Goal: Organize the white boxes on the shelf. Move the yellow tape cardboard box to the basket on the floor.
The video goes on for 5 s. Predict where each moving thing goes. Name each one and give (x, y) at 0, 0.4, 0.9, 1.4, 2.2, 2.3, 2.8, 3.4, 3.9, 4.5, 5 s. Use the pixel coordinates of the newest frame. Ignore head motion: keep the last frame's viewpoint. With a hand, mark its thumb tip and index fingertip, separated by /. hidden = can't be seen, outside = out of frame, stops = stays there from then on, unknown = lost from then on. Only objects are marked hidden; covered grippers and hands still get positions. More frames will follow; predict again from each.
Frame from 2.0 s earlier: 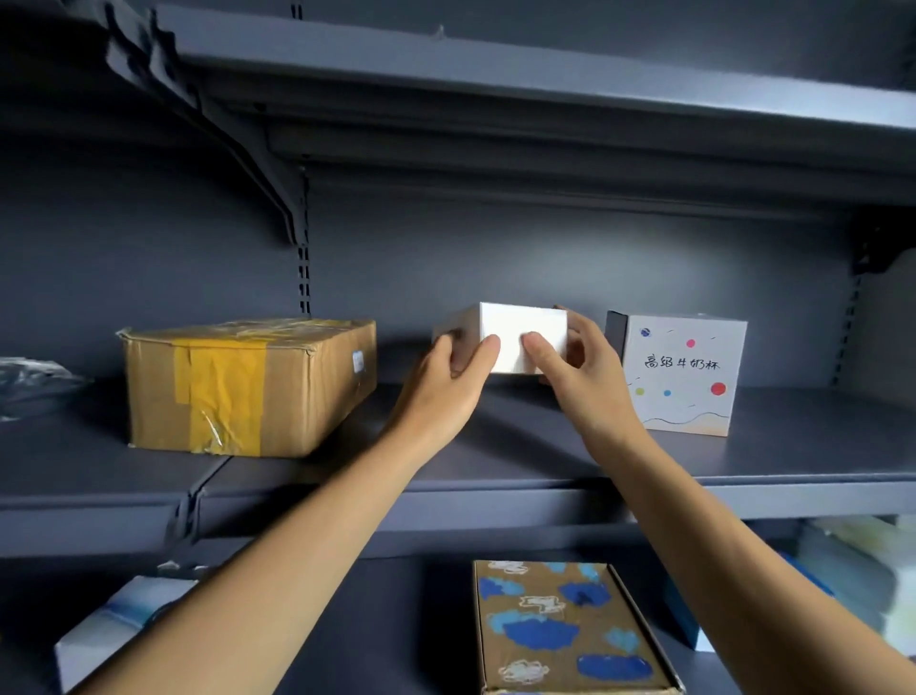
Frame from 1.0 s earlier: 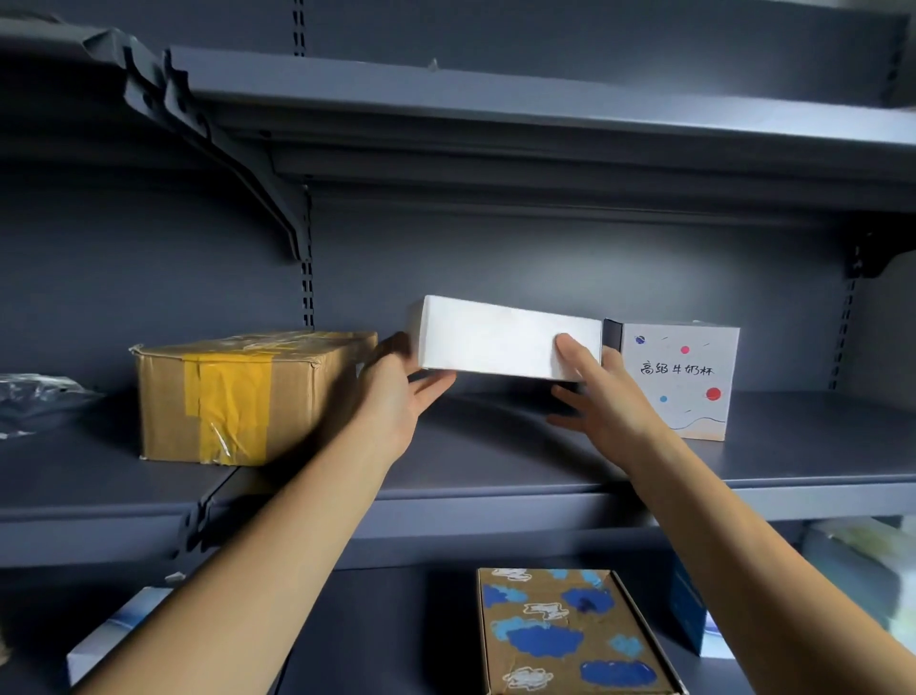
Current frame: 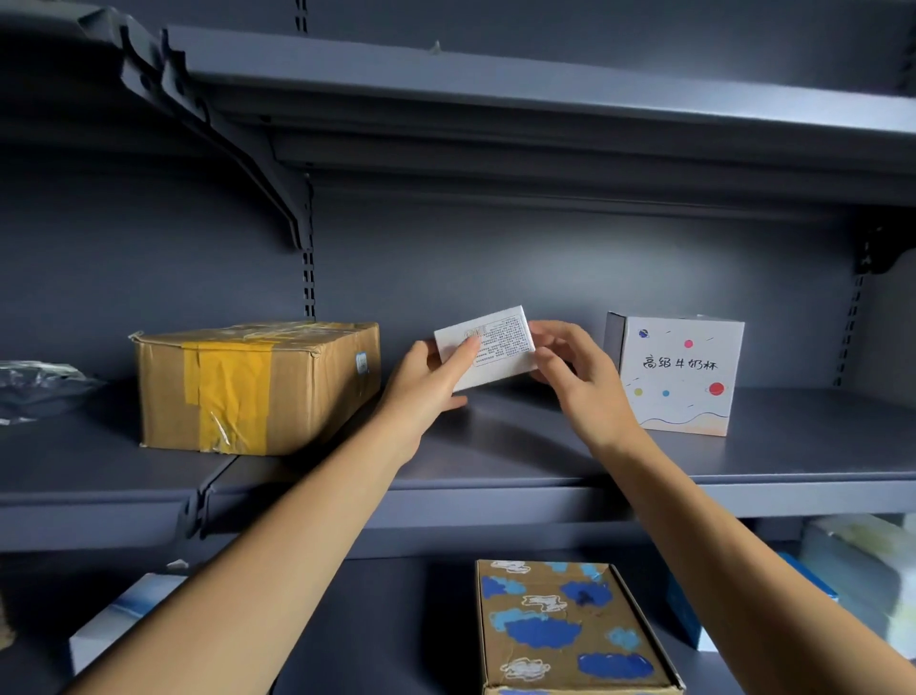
plain white rectangular box: (485, 348) (525, 351) (506, 340) (502, 370) (495, 386) (488, 385) (508, 368) (499, 392) (524, 393) stops
large cardboard box with yellow tape: (258, 385) (258, 385) (258, 385) (258, 385) (258, 385) (258, 385) (258, 385) (258, 385) (258, 385) (246, 388) (271, 365)
left hand: (474, 342)/(463, 346) (490, 406)/(492, 346) (445, 359)/(453, 332) (417, 364)/(434, 366) (376, 333)/(397, 352) (370, 327)/(388, 346) (400, 326)/(414, 343) (439, 372)/(436, 334) (380, 317)/(401, 304) (146, 304)/(141, 290) (125, 309)/(144, 304)
right hand: (536, 352)/(522, 337) (553, 341)/(560, 337) (556, 343)/(585, 325) (575, 330)/(566, 353) (564, 318)/(563, 358) (562, 317)/(564, 353) (580, 340)/(588, 352) (571, 371)/(572, 343) (435, 367)/(423, 343) (288, 337)/(310, 363) (342, 321)/(368, 348)

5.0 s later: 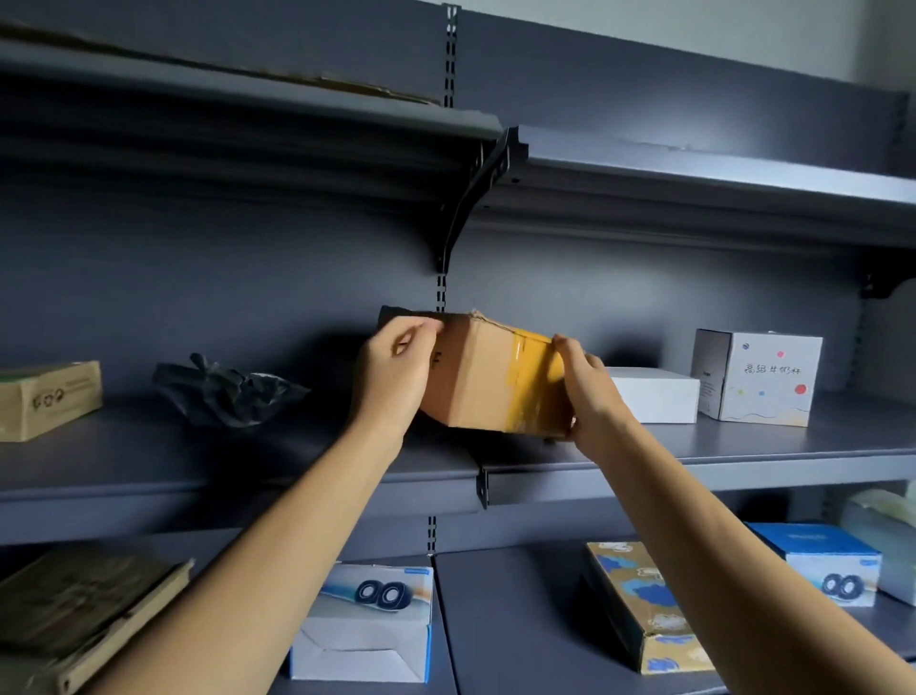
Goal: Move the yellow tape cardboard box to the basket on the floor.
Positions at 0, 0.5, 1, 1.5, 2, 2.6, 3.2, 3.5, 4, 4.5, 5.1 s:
large cardboard box with yellow tape: (484, 373) (517, 356) (485, 367) (498, 348) (488, 374) (471, 405) (432, 396) (458, 399) (469, 393) (486, 396) (616, 414)
left hand: (430, 328)/(442, 323) (452, 330)/(425, 337) (530, 356)/(480, 378) (397, 363)/(379, 364) (425, 380)/(416, 381) (397, 389)/(386, 363) (356, 397)/(336, 368) (389, 409)/(399, 395) (439, 410)/(468, 394) (440, 394)/(385, 375) (573, 427)/(452, 357)
right hand: (556, 336)/(556, 359) (645, 348)/(637, 370) (625, 337)/(632, 329) (614, 373)/(601, 381) (617, 373)/(598, 393) (509, 378)/(527, 371) (452, 398)/(477, 357) (550, 395)/(547, 352) (504, 406)/(529, 359) (575, 379)/(580, 344) (707, 432)/(816, 352)

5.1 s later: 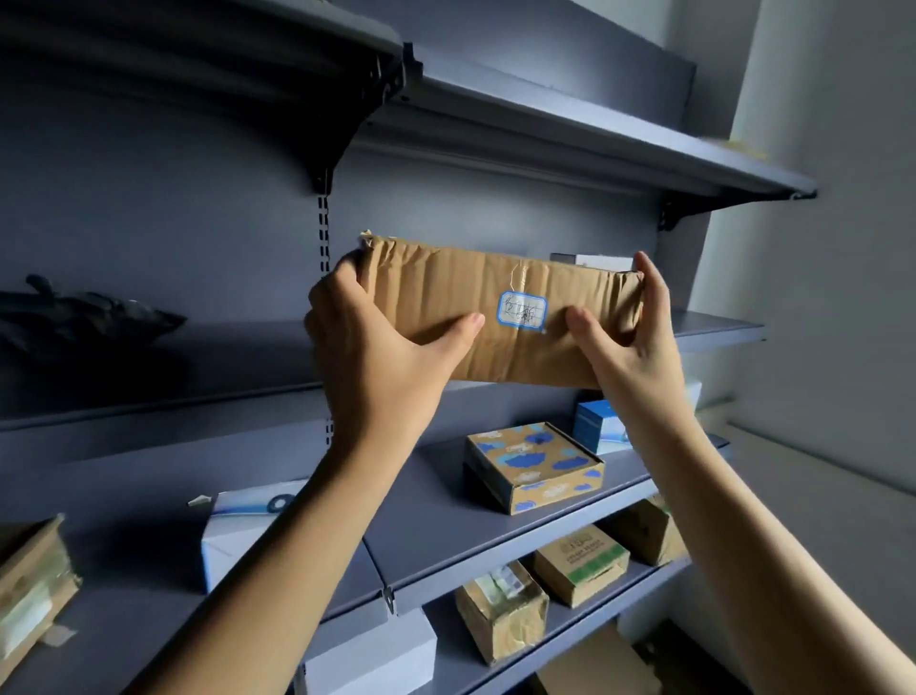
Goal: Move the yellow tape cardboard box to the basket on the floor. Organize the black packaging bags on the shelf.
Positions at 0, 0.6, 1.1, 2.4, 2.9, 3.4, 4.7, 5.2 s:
large cardboard box with yellow tape: (498, 312) outside outside outside outside outside hidden hidden
left hand: (473, 314)/(367, 264) outside outside outside outside outside outside (789, 590)/(787, 547)
right hand: (563, 309)/(626, 254) outside outside outside outside outside outside (819, 513)/(825, 496)

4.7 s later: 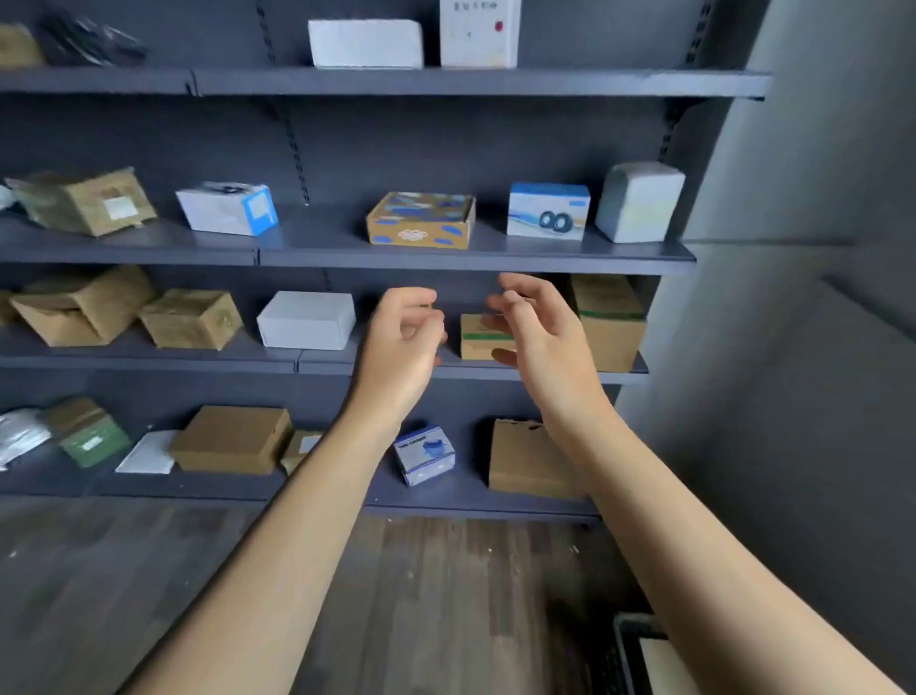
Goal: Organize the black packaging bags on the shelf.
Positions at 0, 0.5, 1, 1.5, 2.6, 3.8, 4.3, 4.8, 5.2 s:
black plastic packaging bag: (89, 40) (89, 40) (89, 40) (89, 40) (70, 7) (73, 4) outside (64, 10) (76, 17)
left hand: (434, 312)/(438, 290) (87, 111)/(86, 87) (32, 34)/(33, 15) (9, 7)/outside (58, 15)/outside outside outside (44, 9)/outside (64, 30)/outside
right hand: (507, 292)/(495, 280) (161, 96)/(142, 75) (103, 19)/(87, 2) (82, 17)/outside (68, 5)/outside outside (45, 27)/(37, 0) outside outside/(83, 5)

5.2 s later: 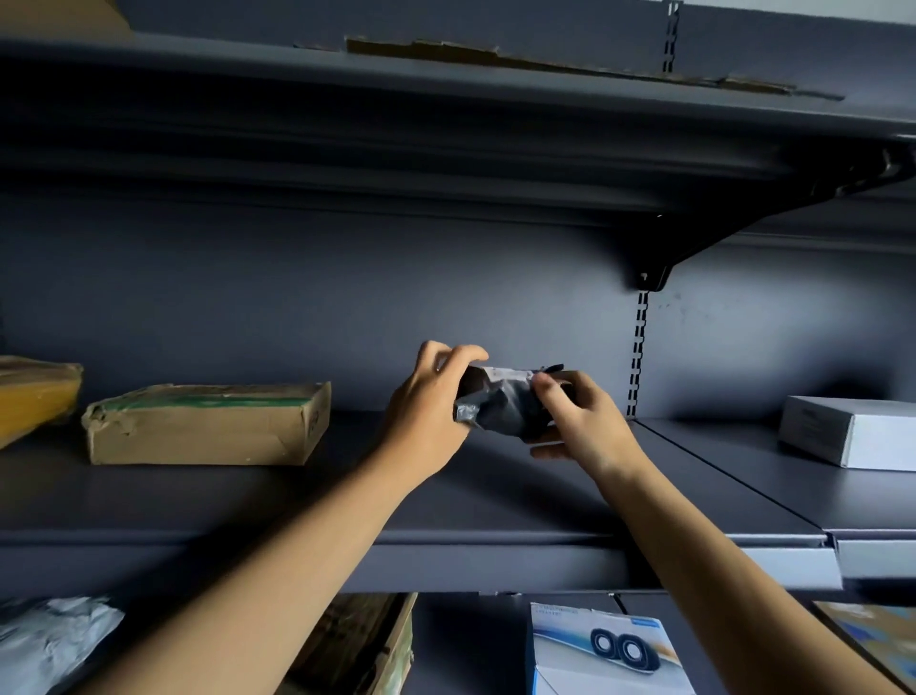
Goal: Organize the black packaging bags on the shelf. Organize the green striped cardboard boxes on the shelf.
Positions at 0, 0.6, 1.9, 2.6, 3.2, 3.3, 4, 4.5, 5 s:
black plastic packaging bag: (512, 401) (502, 419) stops
green striped cardboard box: (209, 423) (209, 423) (244, 370) (240, 357) (215, 388) (222, 392) (220, 383) (268, 405) (226, 380)
left hand: (462, 412)/(487, 361) (401, 408)/(414, 393) (134, 384)/(104, 372) (124, 375)/(119, 347) (112, 366)/(110, 321) (118, 374)/(116, 329) (132, 383)/(141, 353) (132, 386)/(130, 355) (169, 431)/(152, 346)
right hand: (532, 374)/(530, 386) (482, 404)/(480, 370) (295, 389)/(328, 396) (266, 365)/(313, 371) (246, 365)/(292, 380) (251, 367)/(300, 376) (303, 375)/(337, 378) (357, 405)/(344, 403) (311, 411)/(319, 367)

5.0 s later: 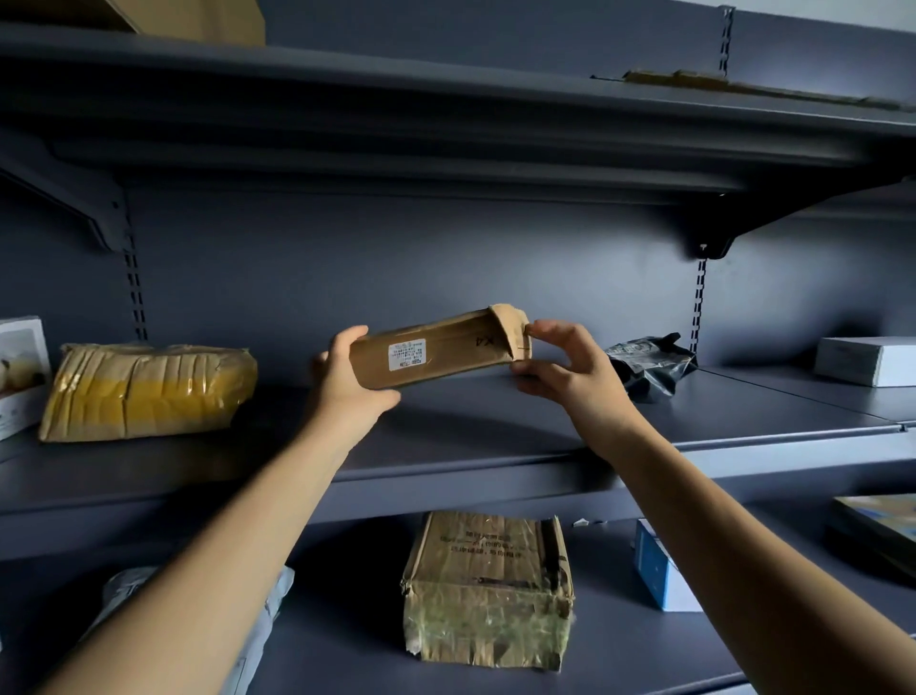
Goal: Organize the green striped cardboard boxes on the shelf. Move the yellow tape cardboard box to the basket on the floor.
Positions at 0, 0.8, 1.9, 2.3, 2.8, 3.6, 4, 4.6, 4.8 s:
green striped cardboard box: (438, 348) (455, 336) (454, 390) stops
small crumpled yellow-taped box: (149, 391) (149, 391) (149, 391) (149, 391) (149, 391) (134, 394) (127, 339) (148, 339) (119, 350)
left hand: (398, 394)/(368, 324) (371, 327)/(365, 315) (370, 383)/(384, 347) (334, 368)/(347, 339) (197, 381)/(214, 354) (115, 354)/(59, 346) (107, 354)/(95, 368) (96, 362)/(78, 332) (109, 360)/(116, 337)
right hand: (527, 366)/(530, 331) (548, 329)/(534, 340) (531, 378)/(530, 344) (457, 350)/(442, 331) (354, 379)/(336, 364) (206, 357)/(232, 378) (205, 352)/(228, 365) (172, 375)/(239, 337) (147, 412)/(196, 331)

